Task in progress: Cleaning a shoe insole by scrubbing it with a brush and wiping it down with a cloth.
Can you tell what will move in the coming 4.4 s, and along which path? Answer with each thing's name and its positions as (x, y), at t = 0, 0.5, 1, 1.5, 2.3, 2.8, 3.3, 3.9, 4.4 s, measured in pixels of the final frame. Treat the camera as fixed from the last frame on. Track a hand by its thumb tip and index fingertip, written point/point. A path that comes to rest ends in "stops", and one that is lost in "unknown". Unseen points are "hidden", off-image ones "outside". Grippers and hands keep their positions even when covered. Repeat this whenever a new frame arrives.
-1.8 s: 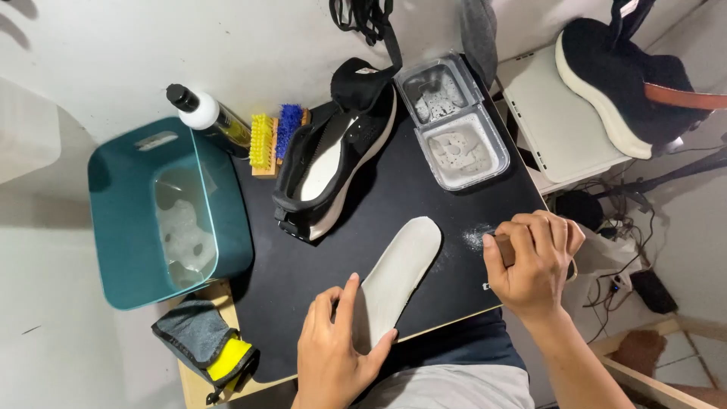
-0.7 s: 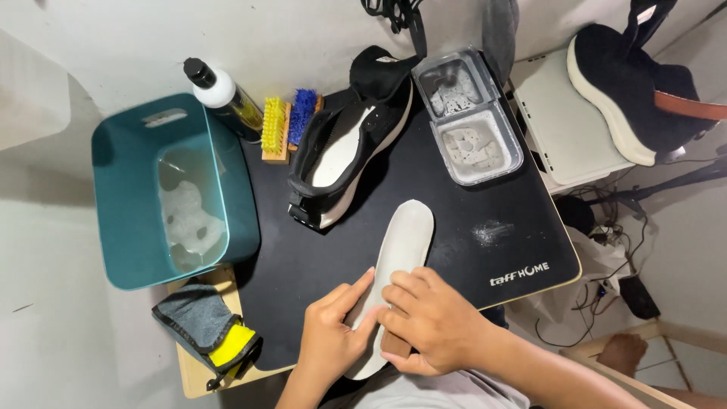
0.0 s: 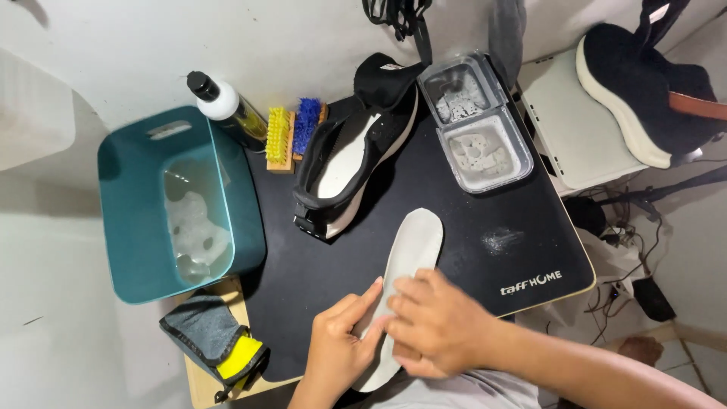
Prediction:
white shoe insole: (394, 290) (395, 299) (402, 301) (403, 287) (401, 293) (405, 304) (393, 311) stops
left hand: (386, 315)/(382, 281) (391, 318)/(381, 281) (393, 319)/(383, 284) (384, 318)/(384, 283) (386, 320)/(388, 284) (393, 321)/(385, 284) (386, 327)/(376, 292) stops
right hand: (397, 354)/(388, 322) (407, 314)/(408, 291) (405, 275)/(418, 251) (395, 388)/(401, 359) (403, 382)/(410, 354) (414, 270)/(424, 255) (398, 303)/(400, 277) (400, 299)/(402, 279) (398, 260)/(411, 239)

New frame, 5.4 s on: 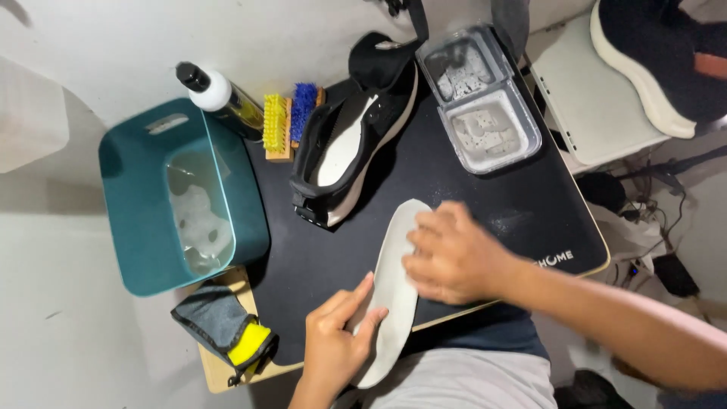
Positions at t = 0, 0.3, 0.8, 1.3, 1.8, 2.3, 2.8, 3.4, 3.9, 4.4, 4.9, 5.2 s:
white shoe insole: (394, 292) (395, 289) (395, 279) (396, 271) stops
brown wooden brush with black bristles: hidden (468, 241) (516, 104) (483, 111) (478, 116) (505, 96) (511, 96) (513, 93) (524, 89) (522, 92) stops
left hand: (383, 308)/(371, 275) (384, 305)/(370, 275) (387, 296)/(369, 264) (389, 292)/(369, 262) stops
right hand: (408, 280)/(412, 260) (442, 252)/(452, 234) (498, 124)/(521, 87) (469, 127)/(492, 94) (464, 131)/(489, 101) (490, 99)/(516, 81) (496, 95)/(523, 79) (493, 97)/(527, 80) (509, 88)/(531, 75) (508, 93)/(531, 70) (507, 97)/(527, 75) (506, 99)/(527, 76)

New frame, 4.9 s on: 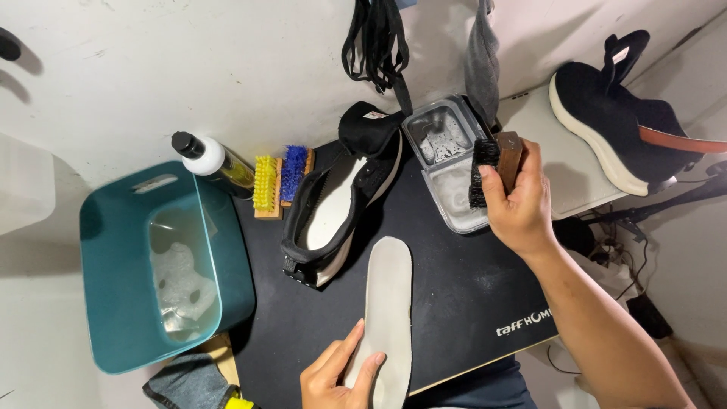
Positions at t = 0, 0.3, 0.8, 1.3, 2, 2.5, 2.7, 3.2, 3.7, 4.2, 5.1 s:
brown wooden brush with black bristles: (496, 168) (496, 168) (496, 170) (491, 167) (498, 166) (493, 167) (490, 166) (485, 167) (480, 170) (491, 165) (497, 172)
left hand: (380, 354)/(360, 323) (381, 353)/(361, 325) (381, 355)/(361, 324) (381, 355)/(361, 324) (381, 354)/(361, 323) (382, 356)/(362, 324) (382, 355)/(362, 325) (382, 355)/(362, 324) (384, 357)/(362, 326) (384, 361)/(364, 328) (389, 383)/(378, 340)
right hand: (484, 169)/(501, 151) (484, 170)/(500, 151) (484, 172)/(501, 152) (480, 170)/(502, 150) (504, 166)/(495, 140) (501, 168)/(491, 142) (493, 166)/(491, 140) (480, 171)/(491, 143) (468, 181)/(490, 153) (478, 176)/(505, 150) (494, 188)/(503, 150)

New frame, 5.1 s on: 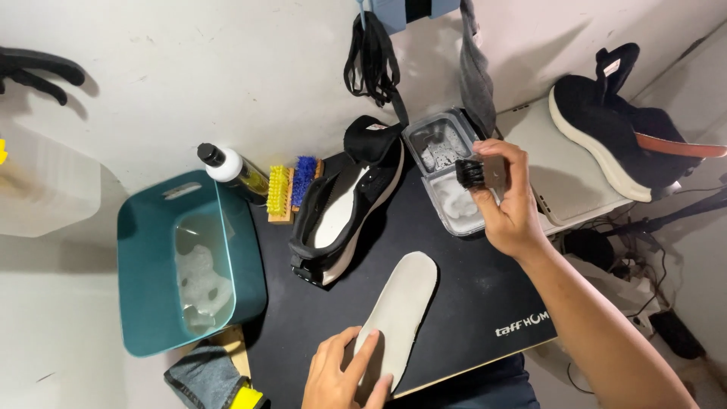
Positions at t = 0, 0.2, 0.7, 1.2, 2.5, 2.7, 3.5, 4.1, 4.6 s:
white shoe insole: (393, 329) (391, 331) (386, 335) (381, 351) (375, 349) (374, 341) (367, 357) (369, 320) (362, 353)
brown wooden brush with black bristles: (483, 173) (492, 167) (466, 189) (460, 185) hidden hidden hidden hidden hidden
left hand: (387, 375)/(377, 332) (374, 366)/(366, 330) (386, 391)/(369, 339) (389, 403)/(362, 351) (384, 402)/(351, 349) (362, 399)/(351, 349) (378, 406)/(345, 359) (354, 393)/(330, 371) (374, 403)/(330, 383)
right hand: (481, 189)/(486, 152) (493, 185)/(491, 154) (463, 199)/(463, 169) (457, 190)/(458, 174) (397, 319)/(397, 302) outside/(367, 403) (376, 314)/(375, 295) (330, 388)/(340, 375) (359, 307)/(366, 295)

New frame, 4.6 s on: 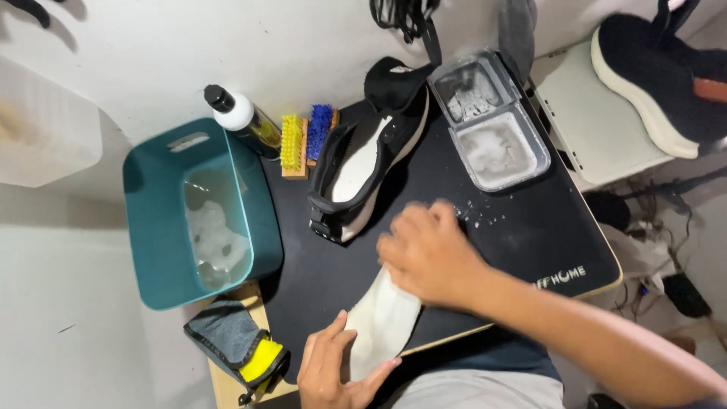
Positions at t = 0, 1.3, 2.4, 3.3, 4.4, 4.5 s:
white shoe insole: (386, 307) (379, 306) (397, 269) (387, 310) (388, 300) (398, 295)
left hand: (400, 354)/(355, 335) (400, 359)/(353, 340) (387, 340)/(358, 330) (398, 357)/(342, 365) (402, 351)/(361, 330) (400, 350)/(362, 325)
right hand: (384, 261)/(392, 248) (385, 330)/(385, 305) (362, 338)/(372, 323) (383, 259)/(392, 253) (404, 320)/(403, 301) (430, 239)/(437, 238)

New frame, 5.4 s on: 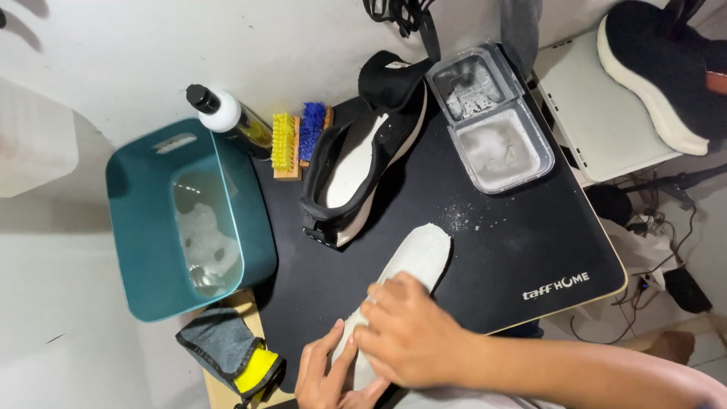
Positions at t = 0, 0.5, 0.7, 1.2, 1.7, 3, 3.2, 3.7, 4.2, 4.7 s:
white shoe insole: (395, 275) (395, 307) (396, 306) (391, 317) (357, 368) (440, 281) (475, 244) (437, 264) (421, 288) (414, 290)
brown wooden brush with black bristles: hidden (466, 256) (514, 272) (551, 250) (563, 252) (560, 250) (562, 251) (557, 247) (564, 219) (495, 129)
left hand: (387, 352)/(357, 340) (398, 364)/(356, 333) (390, 363)/(345, 328) (338, 347)/(326, 338) (321, 369)/(284, 370) (493, 237)/(497, 190) (463, 254)/(468, 205) (401, 324)/(367, 279) (379, 328)/(365, 305) (377, 329)/(364, 317)
right hand: (363, 349)/(368, 333) (451, 257)/(453, 242) (504, 274)/(501, 257) (557, 247)/(540, 236) (573, 247)/(551, 235) (573, 240)/(551, 234) (576, 240)/(551, 234) (570, 244)/(547, 233) (617, 206)/(573, 194) (487, 147)/(507, 119)

